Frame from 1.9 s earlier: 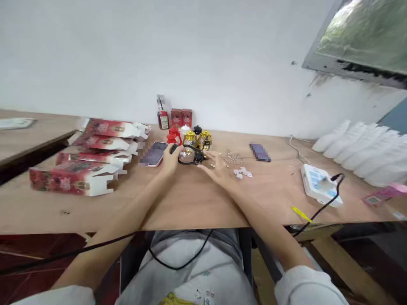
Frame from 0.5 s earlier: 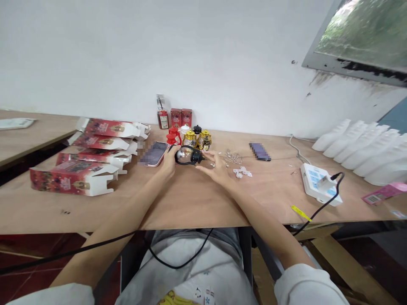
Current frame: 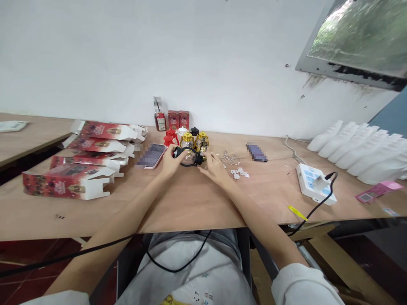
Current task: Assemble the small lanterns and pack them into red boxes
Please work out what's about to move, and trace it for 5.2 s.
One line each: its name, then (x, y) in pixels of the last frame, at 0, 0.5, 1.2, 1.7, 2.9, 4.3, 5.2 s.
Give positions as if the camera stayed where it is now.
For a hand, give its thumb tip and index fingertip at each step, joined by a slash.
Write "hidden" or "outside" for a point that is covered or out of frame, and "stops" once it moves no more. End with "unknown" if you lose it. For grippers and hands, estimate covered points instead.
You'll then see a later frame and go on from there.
black mini lantern: (189, 157) (196, 162) (196, 160) (196, 163) (212, 160) (207, 160) (207, 160)
red printed lantern box: (67, 183) (67, 183) (67, 183) (67, 183) (67, 183) (101, 166) (166, 161)
left hand: (186, 152)/(181, 152) (200, 171)/(195, 159) (200, 172)/(196, 158) (198, 177)/(197, 160) (200, 165)/(200, 165) (129, 187)/(114, 165) (176, 176)/(173, 161)
right hand: (200, 167)/(199, 154) (210, 159)/(202, 156) (200, 167)/(194, 164) (231, 154)/(230, 151) (220, 150)/(215, 154) (184, 186)/(177, 179) (187, 177)/(181, 168)

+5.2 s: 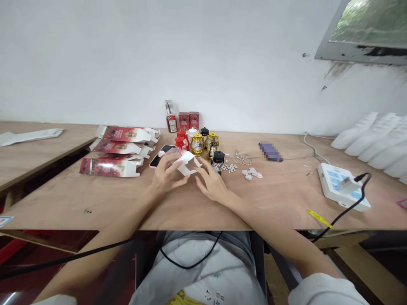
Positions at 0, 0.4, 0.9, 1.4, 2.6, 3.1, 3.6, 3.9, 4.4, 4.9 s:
red printed lantern box: (177, 161) (182, 164) (180, 165) (179, 167) (177, 167) (176, 169) (178, 170) stops
left hand: (187, 176)/(184, 161) (191, 180)/(194, 172) (191, 180)/(195, 171) (193, 180)/(193, 167) (190, 175)/(190, 168) (193, 179)/(193, 171) (194, 181)/(195, 172) (194, 182)/(195, 173) (197, 187)/(196, 178) (187, 177)/(174, 154)
right hand: (198, 177)/(192, 168) (205, 170)/(198, 169) (200, 175)/(198, 163) (201, 172)/(202, 166) (202, 171)/(200, 165) (197, 176)/(198, 170) (196, 177)/(201, 173) (196, 177)/(201, 173) (194, 181)/(195, 167) (192, 188)/(185, 182)

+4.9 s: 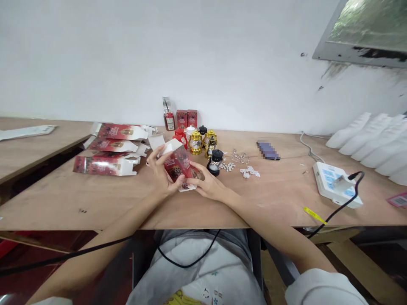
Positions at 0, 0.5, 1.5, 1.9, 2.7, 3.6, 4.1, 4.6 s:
black mini lantern: (215, 162) (214, 161) (223, 155) (222, 149) (204, 138) (200, 139) (202, 148) (201, 149)
red printed lantern box: (178, 165) (182, 168) (198, 164) (200, 165) (197, 160) (203, 163) stops
left hand: (185, 175)/(172, 152) (187, 176)/(188, 162) (203, 167)/(206, 158) (205, 169)/(207, 162) (203, 164)/(194, 152) (204, 163)/(198, 152) (206, 163)/(199, 152) (207, 165)/(194, 140)
right hand: (190, 187)/(183, 180) (208, 166)/(211, 154) (224, 158)/(221, 151) (235, 134)/(209, 142) (205, 132)/(206, 132) (196, 147)/(206, 130) (204, 148)/(208, 143) (204, 149)/(206, 139)

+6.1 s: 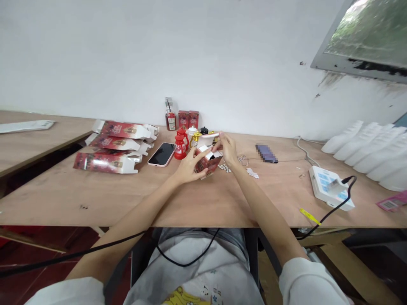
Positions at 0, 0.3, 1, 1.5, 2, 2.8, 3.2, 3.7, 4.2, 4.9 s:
red printed lantern box: (209, 162) (207, 162) (206, 160) (200, 157) (219, 104) (203, 122) stops
bronze mini lantern: hidden hidden hidden hidden (211, 150) (211, 150) (211, 150) (211, 150) (200, 157) (192, 156)
left hand: (207, 169)/(211, 150) (204, 167)/(206, 150) (204, 165)/(205, 150) (208, 175)/(202, 152) (211, 183)/(217, 175) (211, 184)/(217, 174) (210, 184)/(216, 175) (216, 179)/(219, 169) (205, 156)/(209, 158) (201, 155)/(198, 151)
right hand: (222, 130)/(214, 140) (212, 138)/(212, 141) (212, 148)/(212, 152) (197, 156)/(200, 146) (217, 97)/(228, 89) (203, 122)/(207, 118) (219, 114)/(222, 109) (206, 144)/(208, 138) (206, 172)/(206, 169) (216, 167)/(219, 160)

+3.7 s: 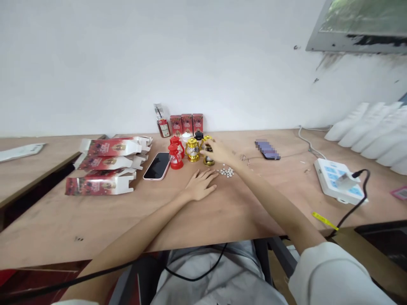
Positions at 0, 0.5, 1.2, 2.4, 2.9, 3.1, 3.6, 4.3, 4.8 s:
bronze mini lantern: (209, 155) (197, 165) (189, 165) (200, 168) (202, 170) (202, 169) (203, 169) (200, 167) (203, 171)
left hand: (217, 186)/(219, 175) (202, 167)/(207, 166) (198, 165)/(195, 160) (204, 176)/(202, 163) (203, 176)/(204, 166) (200, 175)/(201, 164) (197, 175)/(200, 163) (198, 175)/(197, 163) (201, 178)/(205, 166)
right hand: (203, 151)/(204, 143) (205, 182)/(206, 179) (216, 173)/(219, 164) (215, 170)/(216, 172) (210, 175)/(209, 178) (208, 175)/(209, 177) (213, 167)/(214, 170) (213, 182)/(214, 182) (217, 198)/(218, 194)

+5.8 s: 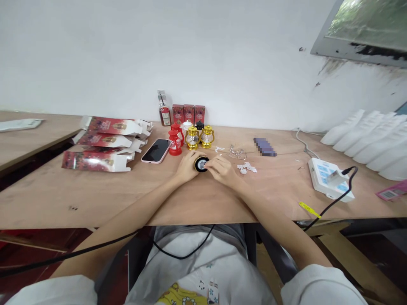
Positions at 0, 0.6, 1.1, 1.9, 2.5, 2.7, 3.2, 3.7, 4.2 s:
silver button battery: (205, 165) (203, 169) (204, 187) (205, 163) hidden hidden hidden hidden hidden
right hand: (207, 165)/(204, 170) (214, 158)/(211, 162) (204, 189)/(204, 184) (207, 164)/(205, 165) (215, 157)/(215, 159) (215, 161)/(214, 163) (211, 165)/(212, 166) (212, 163)/(212, 164) (208, 161)/(206, 161)

